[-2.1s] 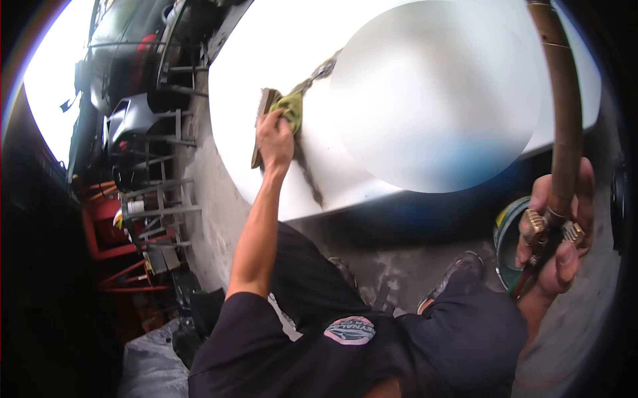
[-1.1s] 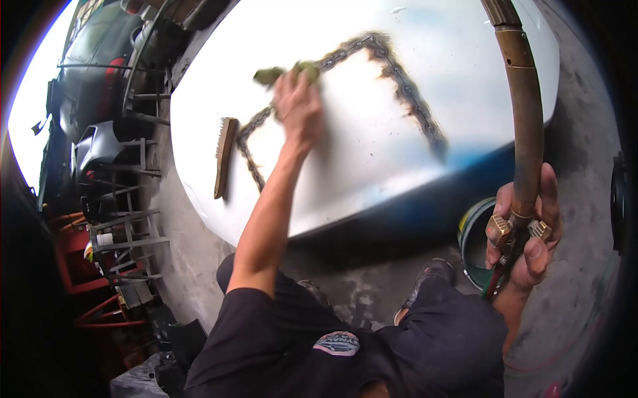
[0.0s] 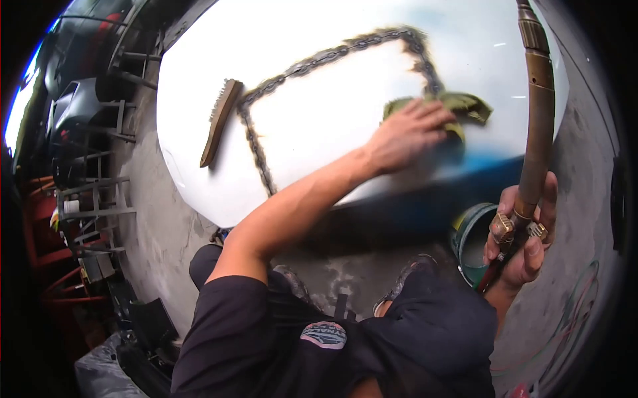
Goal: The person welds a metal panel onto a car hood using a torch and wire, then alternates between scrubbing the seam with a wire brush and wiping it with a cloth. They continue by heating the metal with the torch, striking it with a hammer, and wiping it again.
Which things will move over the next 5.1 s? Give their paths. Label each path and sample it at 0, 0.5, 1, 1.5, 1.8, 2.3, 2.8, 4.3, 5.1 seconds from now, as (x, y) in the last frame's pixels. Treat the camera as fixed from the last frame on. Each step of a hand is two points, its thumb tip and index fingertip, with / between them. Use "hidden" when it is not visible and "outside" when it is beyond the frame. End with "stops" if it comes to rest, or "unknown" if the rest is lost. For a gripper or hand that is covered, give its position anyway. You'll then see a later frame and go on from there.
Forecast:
brass gas welding torch: (539, 134) (541, 142) (545, 118) (502, 121) (526, 111) (498, 139) (381, 114) (559, 166) (553, 163)
green cloth: (447, 115) (269, 77) (330, 104) (277, 166) stops
wooden-handled wire brush: (219, 121) (219, 121) (219, 121) (219, 121) (222, 113) (209, 141) stops
coiled filler wire: hidden hidden hidden hidden hidden hidden hidden (277, 105) (337, 111)
left hand: (427, 133)/(446, 127) (270, 89)/(273, 75) (316, 127)/(328, 117) (243, 178)/(246, 165) (210, 143)/(207, 141) (179, 205)/(178, 200) (231, 231)/(219, 228) (263, 119)/(283, 128) (333, 101)/(345, 119)
right hand: (536, 243)/(545, 162) (536, 258)/(552, 171) (527, 267)/(546, 179) (499, 292)/(530, 181) (511, 315)/(556, 192) (504, 265)/(524, 172) (408, 251)/(423, 159) (568, 272)/(574, 207) (566, 276)/(569, 213)

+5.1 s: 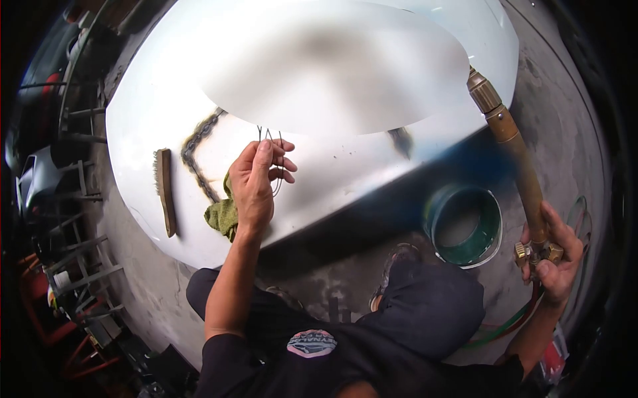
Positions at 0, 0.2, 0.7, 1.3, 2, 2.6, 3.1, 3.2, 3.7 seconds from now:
brass gas welding torch: (514, 149) (497, 152) (463, 146) (439, 144) (441, 145) (440, 145) (441, 146) (440, 146) hidden
coiled filler wire: (270, 151) (277, 139) (294, 126) (301, 115) stops
left hand: (264, 143)/(281, 156) (273, 139)/(289, 154) (293, 133)/(308, 146) (302, 126)/(316, 135) stops
right hand: (542, 266)/(540, 197) (531, 275)/(531, 207) (501, 262)/(499, 204) (477, 241)/(474, 189) stops

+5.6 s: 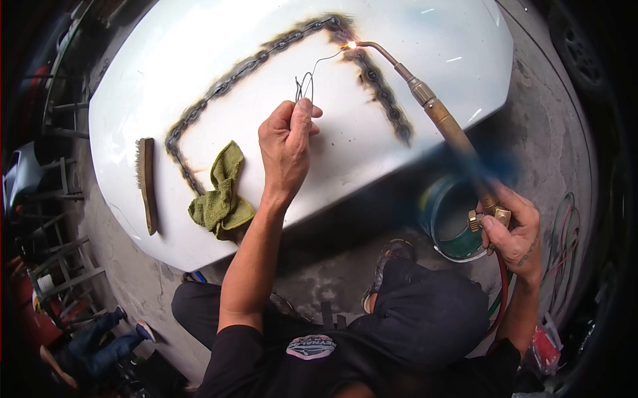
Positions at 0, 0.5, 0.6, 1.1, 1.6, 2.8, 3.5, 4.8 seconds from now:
brass gas welding torch: (448, 128) (448, 128) (450, 128) (490, 120) (491, 119) (570, 159) (597, 272) (580, 281)
green cloth: (221, 196) (221, 196) (221, 196) (221, 196) (230, 181) outside (392, 128) (457, 218)
coiled filler wire: (305, 90) (305, 89) (305, 88) (183, 113) (168, 158) stops
left hand: (306, 100)/(318, 120) (307, 100)/(317, 122) (307, 100)/(318, 119) (193, 120)/(188, 123) (220, 213)/(223, 179) outside (372, 141)/(389, 117) (439, 215)/(468, 192)
right hand: (488, 222)/(483, 173) (488, 222)/(483, 173) (489, 224)/(484, 172) (507, 241)/(512, 171) (508, 229)/(508, 160) (554, 273)/(573, 197) (531, 385)/(579, 313) (537, 366)/(562, 309)

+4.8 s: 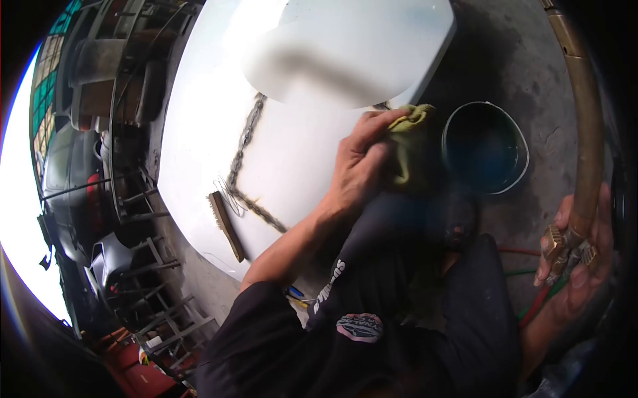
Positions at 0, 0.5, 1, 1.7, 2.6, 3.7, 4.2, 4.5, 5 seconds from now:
brass gas welding torch: (587, 124) (580, 126) (571, 119) (587, 134) (570, 108) (562, 104) (563, 108) (562, 103) (577, 115)
green cloth: (411, 141) (373, 100) (374, 99) (299, 52) (360, 103) (383, 118) (289, 47) (312, 32) (248, 41)
left hand: (384, 146)/(402, 116) (381, 145)/(387, 110) (368, 129)/(382, 106) (308, 69)/(305, 58) (351, 131)/(354, 100) (360, 139)/(372, 111) (277, 56)/(288, 40) (305, 42)/(319, 29) (246, 53)/(247, 36)
right hand: (582, 272)/(595, 179) (573, 267)/(588, 176) (570, 270)/(583, 177) (580, 272)/(591, 183) (573, 257)/(584, 171) (571, 251)/(579, 167) (571, 249)/(581, 161) (574, 249)/(582, 159) (580, 257)/(589, 174)

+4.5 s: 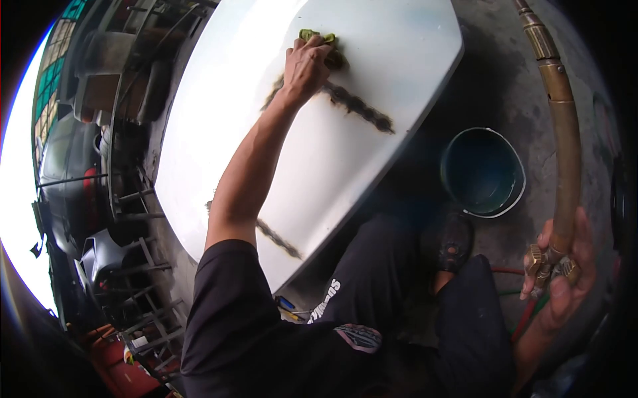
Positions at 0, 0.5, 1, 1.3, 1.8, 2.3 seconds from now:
brass gas welding torch: (565, 144) (578, 155) (567, 157) (580, 162) (581, 163) (575, 155)
green cloth: (324, 49) (260, 52) (272, 69) (222, 79) (243, 85) (362, 96)
left hand: (316, 58)/(332, 46) (257, 64)/(259, 46) (257, 75)/(265, 68) (213, 85)/(210, 65) (236, 90)/(239, 71) (343, 116)/(353, 104)
right hand: (563, 281)/(578, 196) (569, 287)/(584, 209) (554, 293)/(576, 209) (564, 293)/(581, 215) (563, 294)/(584, 216) (559, 292)/(582, 206)

